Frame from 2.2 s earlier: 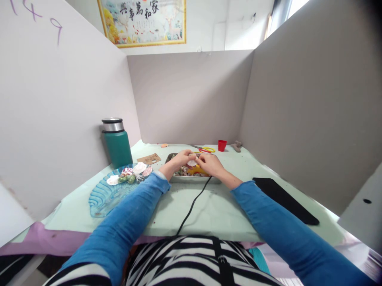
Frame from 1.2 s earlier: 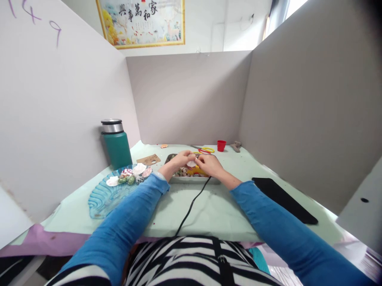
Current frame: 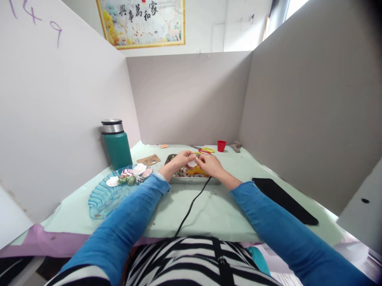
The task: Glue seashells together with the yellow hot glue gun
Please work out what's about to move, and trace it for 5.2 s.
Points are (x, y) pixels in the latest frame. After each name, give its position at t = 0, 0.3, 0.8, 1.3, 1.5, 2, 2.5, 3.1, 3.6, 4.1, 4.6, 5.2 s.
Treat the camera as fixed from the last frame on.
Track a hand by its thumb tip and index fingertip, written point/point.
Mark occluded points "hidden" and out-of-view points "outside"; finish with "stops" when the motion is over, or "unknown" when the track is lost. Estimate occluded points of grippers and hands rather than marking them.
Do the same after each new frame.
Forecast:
white scallop shell ornament: (192, 162) (191, 162) (189, 158) (183, 154) (187, 156) (187, 156) (187, 156) (188, 156) (188, 156) (188, 156) (186, 156) (182, 152)
yellow hot glue gun: (198, 170) (198, 170) (196, 168) (201, 152) (204, 144) (204, 151) (202, 152) (201, 153) (201, 153) (200, 153) (201, 153) (200, 165)
left hand: (198, 157)/(196, 159) (196, 156)/(194, 158) (191, 153)/(191, 155) (185, 153)/(183, 150) (190, 155)/(188, 153) (191, 156)/(187, 154) (191, 155)/(187, 155) (191, 156)/(188, 156) (190, 156)/(188, 156) (190, 157)/(188, 157) (189, 157)/(185, 157) (185, 153)/(181, 152)
right hand: (196, 159)/(199, 165) (195, 159)/(199, 166) (195, 172)/(201, 168) unknown

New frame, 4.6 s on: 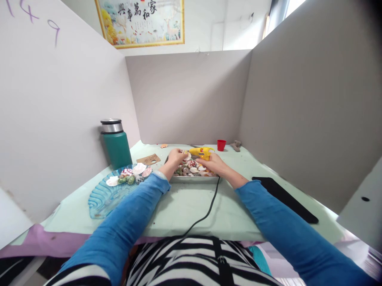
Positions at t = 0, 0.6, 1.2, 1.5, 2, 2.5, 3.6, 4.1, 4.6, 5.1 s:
white scallop shell ornament: (186, 156) (182, 151) (178, 144) (177, 142) (152, 107) (157, 117) (172, 129) (173, 132) (179, 132) (183, 149)
yellow hot glue gun: (201, 153) (201, 164) (193, 169) (199, 163) stops
left hand: (189, 156)/(186, 156) (185, 152)/(181, 152) (181, 144)/(179, 143) (180, 141)/(178, 141) (152, 106)/(151, 105) (161, 114)/(155, 113) (176, 127)/(172, 125) (177, 130)/(173, 129) (183, 132)/(179, 131) (184, 149)/(182, 147)
right hand: (196, 160)/(200, 163) (200, 168)/(204, 162) (197, 175)/(200, 176) (199, 169)/(201, 167) (164, 174)/(161, 147) (194, 153)/(175, 160) (190, 188)/(177, 188) (190, 190)/(177, 192) (191, 184)/(183, 183) (197, 182)/(191, 168)

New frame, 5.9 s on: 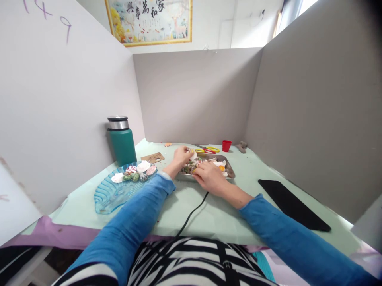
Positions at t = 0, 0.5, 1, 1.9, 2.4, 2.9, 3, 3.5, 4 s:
yellow hot glue gun: (204, 165) (203, 166) (204, 162) (208, 153) stops
right hand: (194, 173)/(197, 176) (201, 170)/(204, 166) unknown

